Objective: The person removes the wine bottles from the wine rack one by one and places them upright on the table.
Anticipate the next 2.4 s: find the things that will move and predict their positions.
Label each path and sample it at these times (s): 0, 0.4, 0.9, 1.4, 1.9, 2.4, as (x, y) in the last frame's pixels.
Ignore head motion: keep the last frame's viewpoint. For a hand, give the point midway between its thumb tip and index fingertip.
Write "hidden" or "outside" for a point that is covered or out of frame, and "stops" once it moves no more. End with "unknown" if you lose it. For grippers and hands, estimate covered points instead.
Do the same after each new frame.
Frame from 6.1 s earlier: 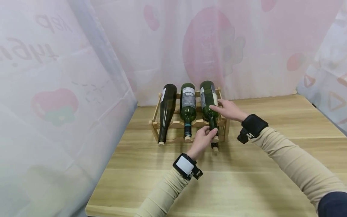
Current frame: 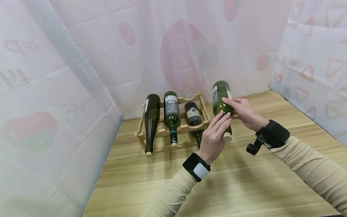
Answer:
green wine bottle with pale label: (223, 105) (225, 104) (227, 106) (225, 108) (225, 110) (228, 111)
left hand: (220, 124) (220, 124) (220, 124) (219, 119) (219, 116) (216, 111)
right hand: (219, 101) (221, 100) (222, 101) (228, 101) (223, 110) (222, 112)

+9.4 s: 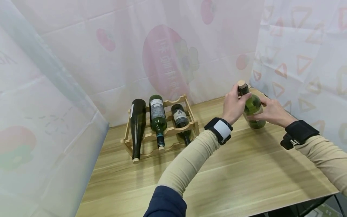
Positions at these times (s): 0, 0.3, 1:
left hand: (243, 90) (246, 87) (251, 83)

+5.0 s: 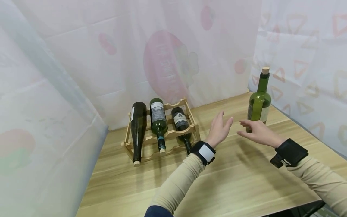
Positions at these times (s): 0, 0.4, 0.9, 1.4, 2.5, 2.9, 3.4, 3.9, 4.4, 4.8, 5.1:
left hand: (223, 113) (218, 116) (209, 119) (203, 120) (167, 126) (161, 130) (157, 136) stops
right hand: (233, 127) (224, 126) (213, 126) (209, 125) (199, 124) (198, 124) (197, 125) (198, 127) (199, 127) (193, 122) (183, 118)

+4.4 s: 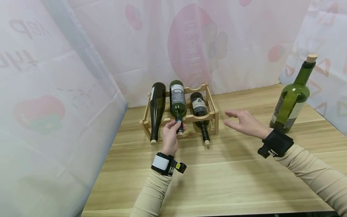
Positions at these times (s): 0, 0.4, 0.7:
right hand: (220, 117) (214, 110) (204, 105)

